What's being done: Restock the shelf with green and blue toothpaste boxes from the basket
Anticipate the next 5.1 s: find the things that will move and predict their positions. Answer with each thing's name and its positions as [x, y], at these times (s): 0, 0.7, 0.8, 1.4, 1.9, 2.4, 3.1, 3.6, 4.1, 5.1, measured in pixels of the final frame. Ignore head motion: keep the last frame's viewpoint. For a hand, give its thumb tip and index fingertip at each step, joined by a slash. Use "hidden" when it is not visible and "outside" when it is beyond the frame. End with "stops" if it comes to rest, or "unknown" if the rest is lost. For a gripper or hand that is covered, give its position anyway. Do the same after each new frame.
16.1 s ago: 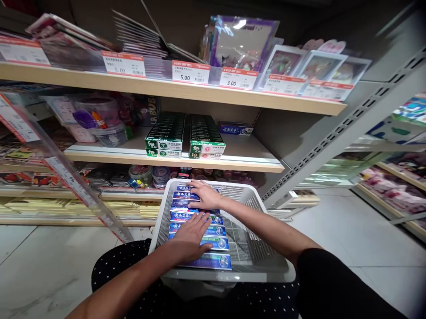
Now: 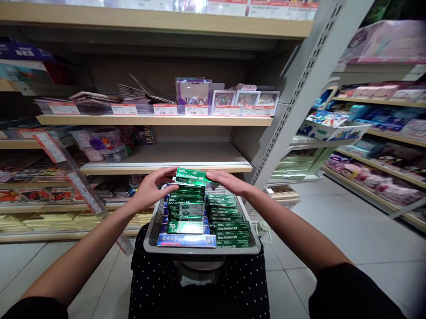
green and white toothpaste box: [194, 175] [154, 158] [150, 159] [155, 160] [156, 157] stops
green and white toothpaste box: [191, 183] [186, 181] [186, 181] [186, 181] [186, 181] [186, 181] [187, 181] [183, 178] [193, 173] [154, 161]
left hand: [177, 185]/[179, 168] [143, 157]/[141, 155] [141, 158]/[138, 155] [145, 158]/[144, 156] [147, 157]/[145, 155] [150, 167]/[152, 165] [175, 187]/[173, 178] [185, 173]/[182, 154] [182, 180]/[183, 165] [144, 162]/[141, 159]
right hand: [206, 174]/[201, 182] [166, 159]/[170, 155] [162, 162]/[165, 156] [166, 159]/[167, 156] [165, 158]/[167, 156] [193, 155]/[194, 151] [204, 186]/[205, 177] [188, 187]/[193, 181] [200, 167]/[202, 160] [164, 164]/[167, 159]

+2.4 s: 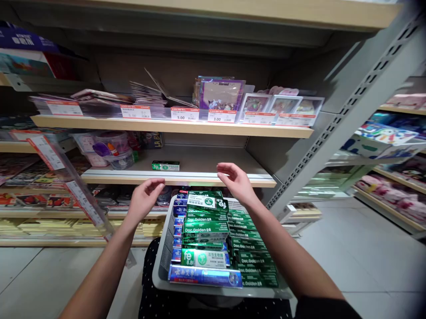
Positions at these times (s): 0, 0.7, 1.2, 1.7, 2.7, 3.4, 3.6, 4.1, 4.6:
green and white toothpaste box: [205, 201] [206, 201] [205, 203] [216, 194] [164, 171] stops
left hand: [164, 184]/[164, 180] [194, 212]/[189, 198] [213, 201]/[206, 172] [205, 207]/[205, 184] [153, 172]/[150, 168] [155, 169]/[151, 166] [155, 170]/[151, 165] [153, 199]/[153, 192] [184, 246]/[179, 229]
right hand: [218, 173]/[218, 166] [231, 214]/[230, 200] [217, 221]/[222, 210] [230, 191]/[228, 180] [176, 176]/[179, 170] [176, 171]/[179, 168] [174, 172]/[179, 169] [224, 184]/[226, 177] [233, 244]/[234, 232]

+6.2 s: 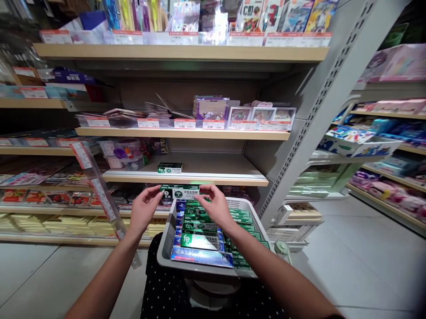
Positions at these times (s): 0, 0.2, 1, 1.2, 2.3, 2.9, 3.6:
green and white toothpaste box: [180, 192] [172, 179] [169, 173] [169, 173] [170, 170] stops
left hand: [163, 193]/[161, 187] [159, 178]/[156, 175] [160, 172]/[157, 169] [161, 172]/[157, 170] [163, 169]/[157, 167] [164, 190]/[162, 185] [188, 213]/[185, 204]
right hand: [197, 196]/[199, 189] [184, 181]/[188, 175] [180, 175]/[181, 170] [180, 174]/[181, 170] [179, 172]/[181, 168] [212, 176]/[215, 171] [220, 212]/[221, 206]

